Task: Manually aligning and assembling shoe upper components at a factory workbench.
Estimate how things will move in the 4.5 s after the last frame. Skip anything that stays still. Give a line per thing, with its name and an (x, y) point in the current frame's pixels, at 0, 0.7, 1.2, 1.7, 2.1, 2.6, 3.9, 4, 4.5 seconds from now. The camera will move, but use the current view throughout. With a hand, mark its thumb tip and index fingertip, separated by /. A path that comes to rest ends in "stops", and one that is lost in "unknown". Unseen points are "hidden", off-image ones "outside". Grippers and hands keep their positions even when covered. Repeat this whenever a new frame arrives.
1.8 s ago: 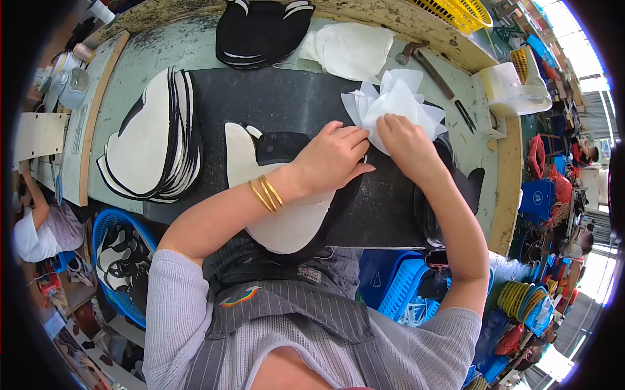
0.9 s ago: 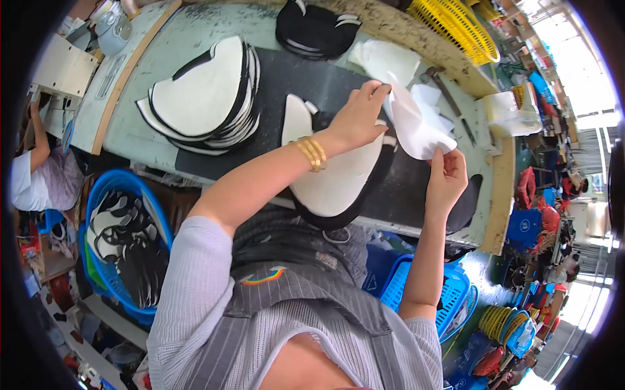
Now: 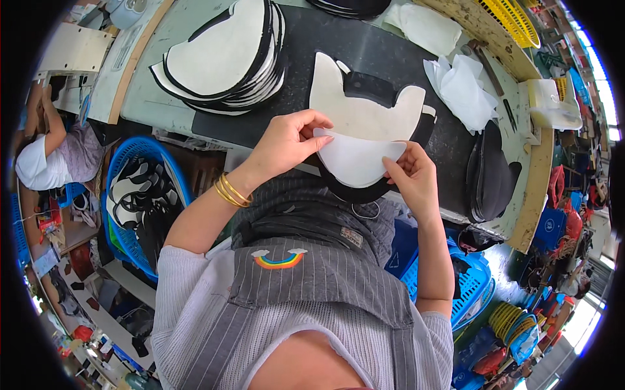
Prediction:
white crescent toe stiffener: (357, 159) (374, 158) (354, 156) (332, 153) stops
black fabric lining piece: (492, 175) (495, 169) (492, 171) (497, 68) (399, 55) (391, 74) (452, 184) (440, 179) (437, 134)
stack of black film-backed linings: (485, 182) (485, 182) (485, 182) (491, 173) (489, 171) (487, 170) (578, 177) (578, 167) (496, 168)
left hand: (329, 139)/(331, 127) (363, 195)/(375, 165) (467, 166)/(485, 153) (509, 84)/(496, 73) (391, 71)/(394, 53) (382, 88)/(382, 84) (464, 171)/(472, 155) (451, 157)/(455, 145) (442, 143)/(450, 139)
right hand: (386, 158)/(388, 147) (493, 191)/(497, 189) (504, 189)/(508, 188) (490, 191)/(493, 185) (485, 192)/(496, 178) (503, 185)/(502, 185) (589, 192)/(588, 193) (585, 191)/(584, 183) (447, 156)/(457, 140)

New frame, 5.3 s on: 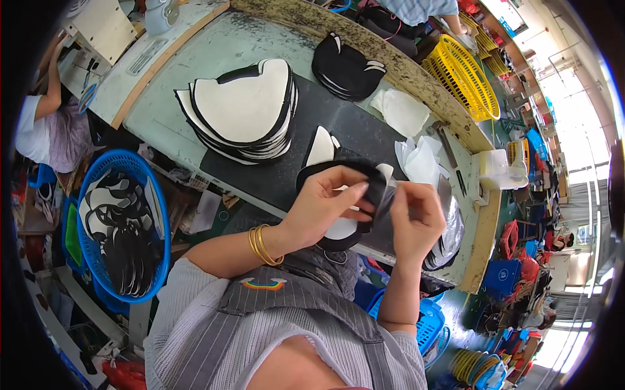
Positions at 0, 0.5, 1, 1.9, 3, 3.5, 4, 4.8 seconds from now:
black fabric lining piece: (350, 175) (353, 170) (342, 224) (339, 198) (340, 200) (344, 192) (343, 194) (332, 209)
clear backing film: (387, 198) (377, 185) (373, 300) hidden hidden hidden hidden hidden
left hand: (363, 186)/(368, 184) (359, 187)/(359, 189) (366, 209)/(365, 207) (323, 169)/(324, 166) (320, 223)/(337, 195) (324, 223)/(338, 209) (313, 229)/(336, 218) (329, 199)/(338, 158)
right hand: (397, 189)/(404, 182) (387, 190)/(386, 191) (387, 312)/(395, 316) (372, 206)/(369, 197) (382, 190)/(384, 186) (356, 233)/(363, 200) (355, 233)/(347, 225) (350, 199)/(355, 168)

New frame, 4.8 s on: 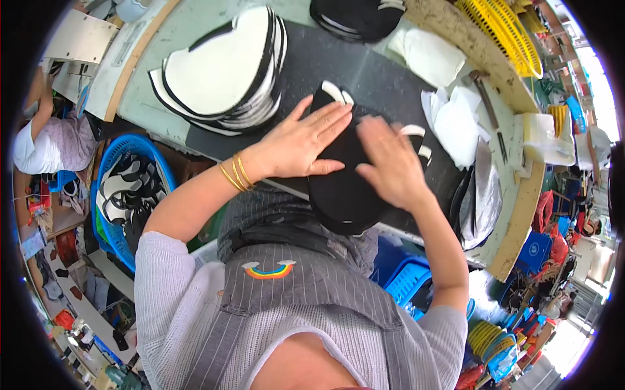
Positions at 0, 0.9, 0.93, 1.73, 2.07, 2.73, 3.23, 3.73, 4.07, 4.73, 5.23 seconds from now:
cream and black shoe upper: (358, 119) outside outside outside stops
black fabric lining piece: (347, 175) (393, 7) (388, 4) (360, 8) stops
cream and black shoe upper: (217, 68) (217, 68) (220, 61) outside (347, 150) (351, 157) stops
bundle of thin white sheets: (430, 56) (430, 56) (430, 56) (430, 56) (430, 56) (429, 59) (437, 38) (435, 36) (441, 63) (407, 58) (407, 58)
thin translucent white sheet: hidden hidden hidden hidden hidden hidden hidden hidden (497, 64) (393, 123) (394, 149)
left hand: (339, 166)/(349, 116) (256, 110)/(246, 74) (243, 103)/(233, 72) unknown
right hand: (366, 166)/(371, 128) (418, 29)/(413, 22) (414, 14)/(408, 13) (241, 90)/(245, 81) (451, 101)/(456, 101) (415, 75)/(423, 74) (433, 34)/(434, 38) (435, 25)/(437, 28) (511, 63)/(505, 62) (384, 169)/(390, 150) (407, 172)/(418, 143)

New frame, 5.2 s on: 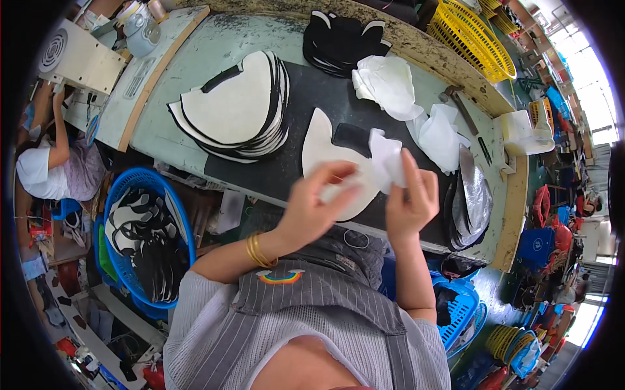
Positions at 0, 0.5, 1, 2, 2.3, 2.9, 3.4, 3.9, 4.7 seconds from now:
thin translucent white sheet: (386, 161) (352, 164) (353, 224) (338, 186) (333, 186) (367, 156) (362, 166) (369, 182) (353, 226)
left hand: (352, 187)/(352, 170) (362, 178)/(356, 170) (344, 232)/(349, 217) (331, 207)/(343, 201) (341, 214)/(355, 198) (364, 175)/(372, 169) (357, 178)/(363, 173) (377, 194)/(368, 190) (349, 217)/(349, 225)
right hand: (399, 179)/(404, 152) (357, 204)/(379, 172) (351, 245)/(368, 226) (344, 225)/(349, 214) (350, 225)/(352, 214) (375, 184)/(380, 165) (365, 188)/(375, 173) (401, 194)/(402, 188) (357, 271)/(391, 237)

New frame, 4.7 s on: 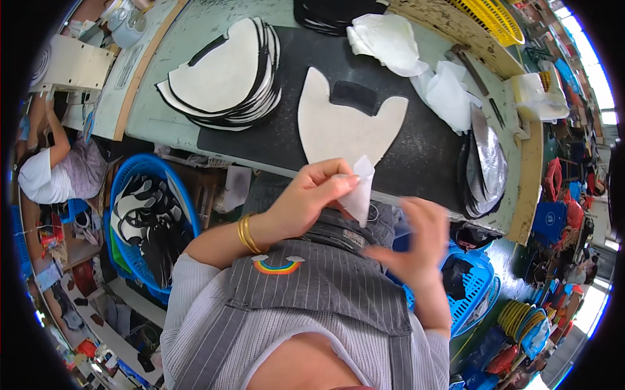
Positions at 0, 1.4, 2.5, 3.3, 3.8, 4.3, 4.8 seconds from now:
thin translucent white sheet: (358, 190) (374, 160) (360, 155) (356, 164) (356, 164) hidden hidden
white crescent toe stiffener: hidden hidden (448, 96) (445, 93) (469, 100) (354, 154) (353, 151)
left hand: (352, 180)/(353, 189) (339, 157)/(342, 158) (347, 191)/(361, 167) (427, 131)/(429, 120) (428, 103)/(417, 82) (327, 140)/(325, 134) (346, 196)/(364, 162)
right hand: (365, 242)/(402, 203) (405, 145)/(405, 142) (436, 137)/(442, 138) (453, 120)/(451, 114) (492, 125)/(489, 119) (377, 163)/(381, 153) (420, 158)/(444, 143)

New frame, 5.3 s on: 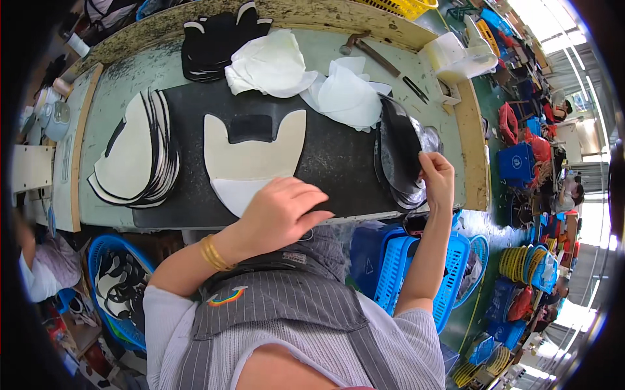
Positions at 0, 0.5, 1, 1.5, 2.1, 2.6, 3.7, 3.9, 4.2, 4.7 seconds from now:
black fabric lining piece: (400, 141) (254, 166) (171, 201) (153, 208) (243, 236) (259, 245) (237, 157) (236, 157) (246, 163) (236, 166)
clear backing film: hidden hidden hidden (251, 172) (340, 233) hidden hidden hidden hidden hidden
left hand: (323, 220)/(323, 199) (274, 182)/(287, 171) (242, 188)/(250, 180) (251, 197)/(241, 189) (233, 191)/(243, 197) (269, 297)/(253, 281) (225, 150)/(218, 139) (222, 153)/(214, 132) (254, 183)/(256, 164) (220, 188)/(234, 174)
right hand: (421, 153)/(419, 159) (285, 181)/(283, 167) (262, 180)/(247, 172) (276, 177)/(273, 177) (370, 236)/(370, 233) (321, 194)/(285, 189) (295, 159)/(295, 153) (294, 157)/(295, 151) (298, 143)/(306, 135) (311, 183)/(288, 162)

